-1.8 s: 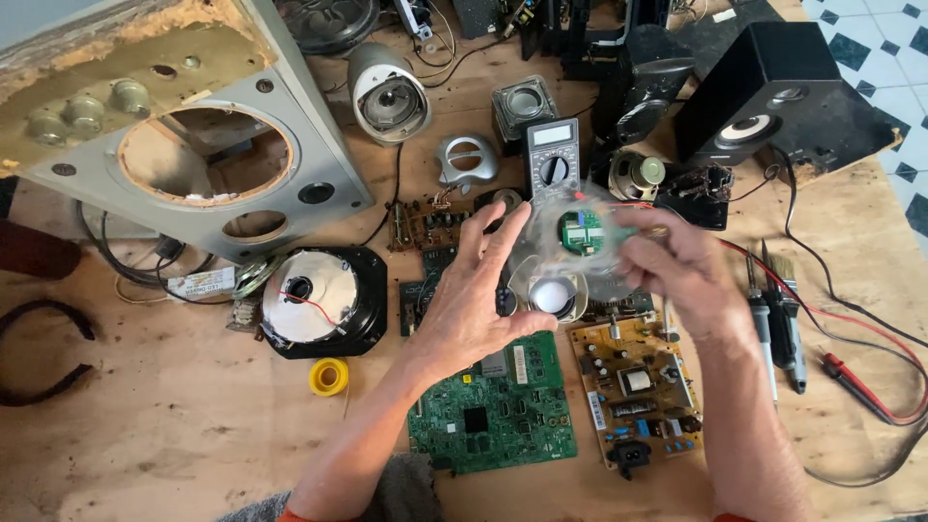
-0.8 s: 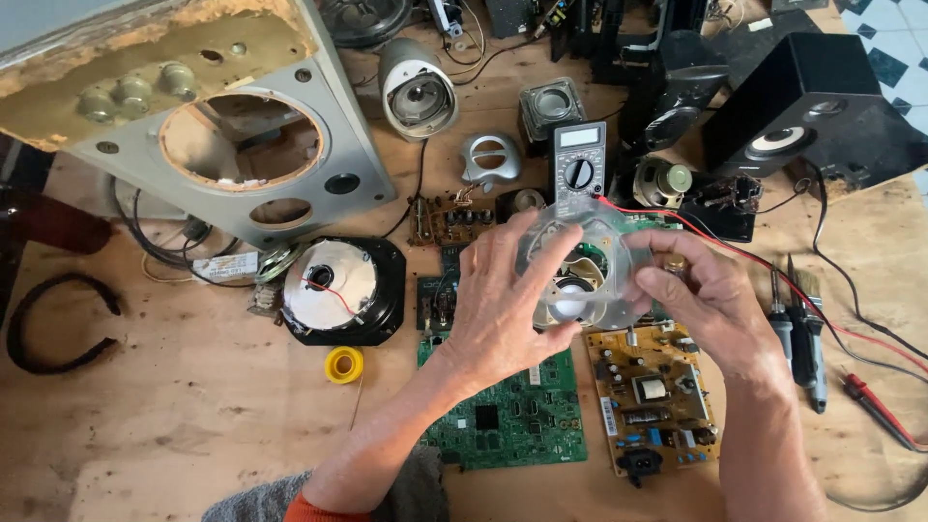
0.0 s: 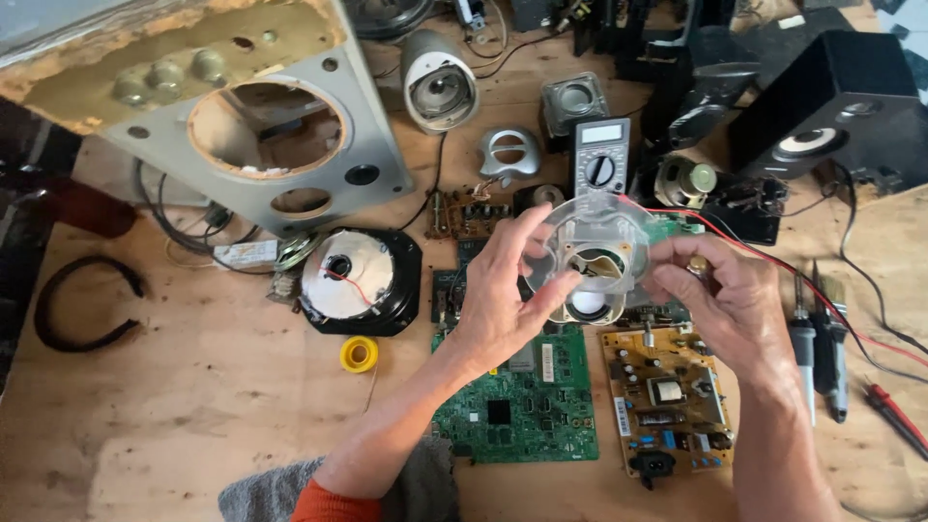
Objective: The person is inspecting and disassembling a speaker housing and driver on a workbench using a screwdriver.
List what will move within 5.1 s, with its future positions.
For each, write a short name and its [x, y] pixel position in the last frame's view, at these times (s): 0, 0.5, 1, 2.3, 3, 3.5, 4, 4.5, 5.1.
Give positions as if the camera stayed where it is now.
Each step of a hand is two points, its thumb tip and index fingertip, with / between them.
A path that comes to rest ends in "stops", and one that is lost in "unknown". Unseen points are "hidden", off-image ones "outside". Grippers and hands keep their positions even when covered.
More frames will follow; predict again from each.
clear plastic speaker cover: [594, 254] [429, 248] [314, 277] [372, 253] stops
beige plastic speaker housing: [587, 293] [587, 293] [587, 293] [587, 293] [571, 248] [504, 223] [481, 231] [485, 231] [467, 225]
small round speaker driver: [587, 300] [587, 300] [587, 300] [587, 300] [567, 248] [497, 220] [476, 227] [478, 227] [460, 221]
clear-handled screwdriver: [697, 265] [711, 283] [705, 287] hidden hidden [689, 316] [639, 325] [639, 329] [646, 254]
left hand: [575, 278]/[545, 209] [398, 254]/[397, 207] [296, 258]/[293, 232] [512, 303]/[505, 246] [564, 287]/[552, 214] [510, 268]/[475, 176] [489, 280]/[454, 186] [490, 277]/[457, 185] [475, 273]/[436, 182]
right hand: [658, 271]/[653, 252] [670, 288]/[658, 260] [664, 296]/[654, 271] [614, 322]/[624, 252] [624, 267]/[618, 233] [583, 296]/[572, 279] [529, 338]/[531, 317] [533, 344]/[527, 320] [554, 246]/[561, 239]

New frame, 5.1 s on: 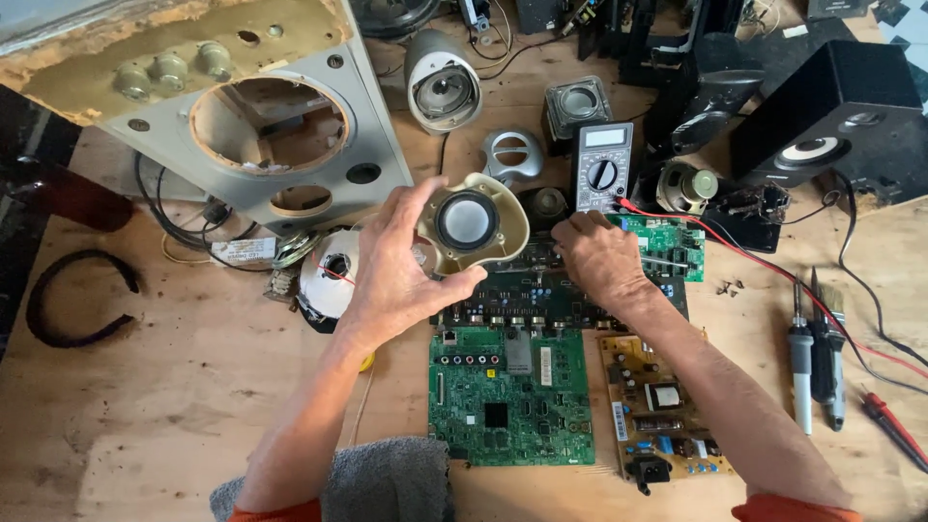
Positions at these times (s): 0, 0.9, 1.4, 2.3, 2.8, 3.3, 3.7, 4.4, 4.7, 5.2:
beige plastic speaker housing: [473, 225] [464, 220] [478, 232] [539, 259] [584, 275] [590, 272] [591, 271] [588, 279] stops
small round speaker driver: [465, 220] [456, 218] [472, 231] [533, 259] [580, 278] [588, 270] [588, 268] [596, 251] stops
clear-handled screwdriver: [648, 260] [640, 253] [639, 250] [653, 248] [677, 262] [691, 273] [702, 283] [644, 245] [645, 239] hidden
left hand: [478, 273]/[442, 181] [470, 268]/[431, 173] [484, 279]/[450, 182] [534, 306]/[513, 217] [572, 313]/[564, 234] [577, 312]/[574, 230] [576, 315]/[572, 233] [576, 316]/[572, 236] [572, 312]/[570, 238] [575, 315]/[569, 244]
right hand: [556, 249]/[563, 242] [544, 233]/[556, 232] [546, 233]/[555, 230] [555, 235]/[553, 229] [635, 260]/[634, 253] [601, 300]/[601, 230] [594, 298]/[591, 240] [598, 273]/[599, 236] [608, 252]/[602, 232] [601, 249]/[593, 236]

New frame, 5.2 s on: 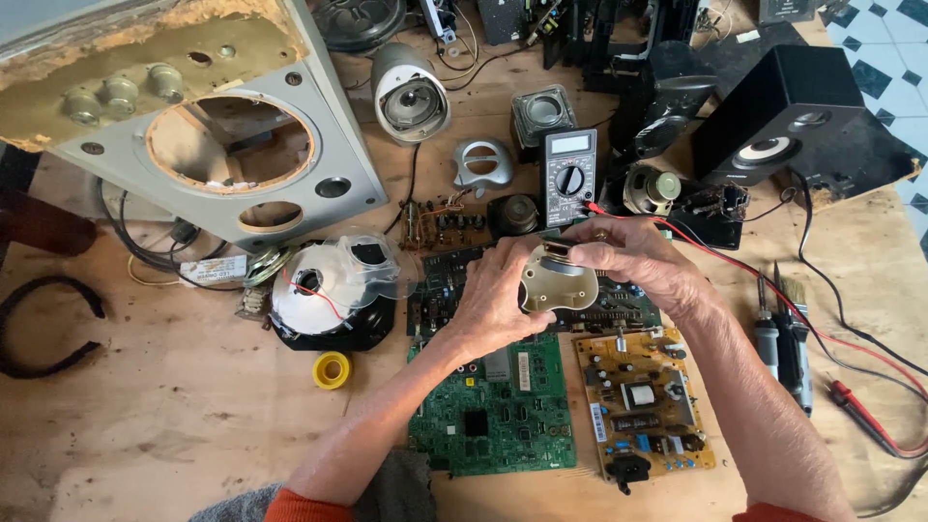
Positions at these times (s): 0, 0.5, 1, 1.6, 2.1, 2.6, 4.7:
small round speaker driver: [560, 254] [556, 254] [556, 259] [552, 257] [551, 251] [550, 247] [547, 238]
clear-handled screwdriver: hidden hidden hidden hidden [694, 310] hidden [714, 349]
left hand: [548, 319]/[539, 250] [567, 314]/[542, 235] [537, 259]/[547, 238] [541, 239]/[547, 236] [528, 230]/[535, 229] [521, 231]/[531, 226] [517, 230]/[523, 232]
right hand: [567, 253]/[561, 240] [561, 249]/[560, 247] [556, 249]/[556, 250] [570, 238]/[570, 261] [651, 245]/[629, 246] [715, 344]/[722, 321] [445, 505]/[423, 518]

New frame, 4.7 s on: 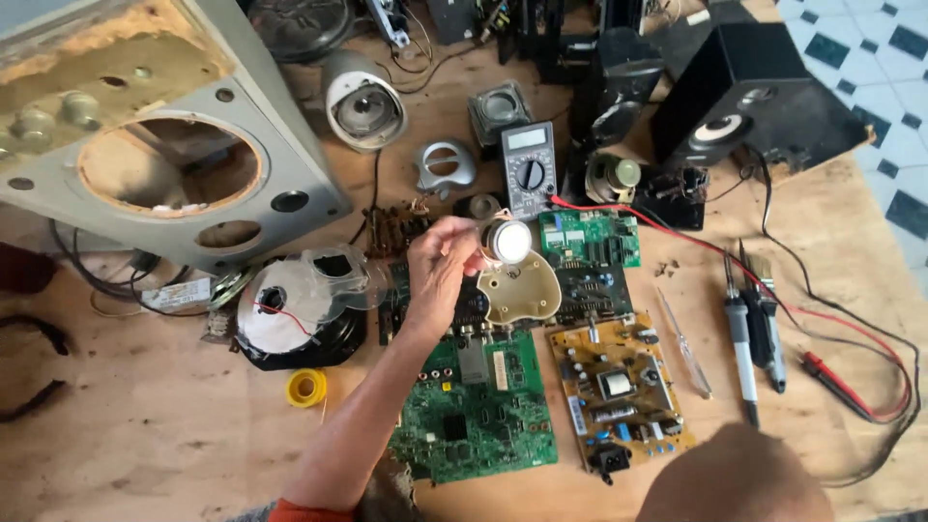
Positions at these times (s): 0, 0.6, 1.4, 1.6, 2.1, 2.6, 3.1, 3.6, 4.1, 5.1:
left hand: [477, 235]/[485, 236] [483, 235]/[490, 242] [483, 237]/[486, 223] [504, 260]/[490, 222] [520, 274]/[494, 223] [515, 265]/[498, 228] [517, 271]/[504, 227] [524, 271]/[504, 228] [522, 269]/[505, 232] [523, 263]/[505, 234]
right hand: outside [564, 246]/[550, 224] [521, 234]/[510, 224] [524, 235]/[515, 220] [533, 237]/[524, 218] [529, 237]/[528, 220] [533, 245]/[536, 231] [528, 244]/[535, 236] [532, 243]/[536, 235] [528, 255]/[534, 235]

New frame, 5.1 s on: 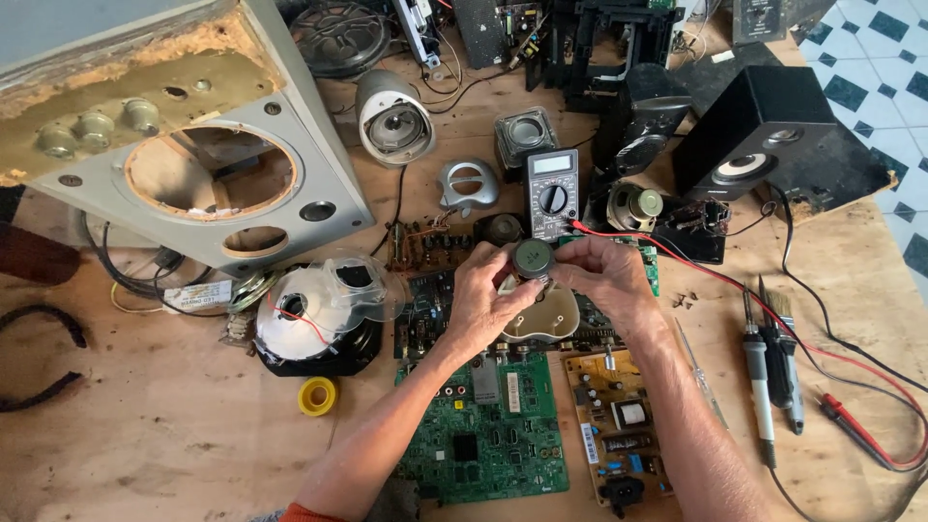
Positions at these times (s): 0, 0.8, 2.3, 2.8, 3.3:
right hand: [545, 274]/[552, 256] [545, 280]/[551, 254] [120, 410]/[128, 397] [304, 380]/[302, 375] outside

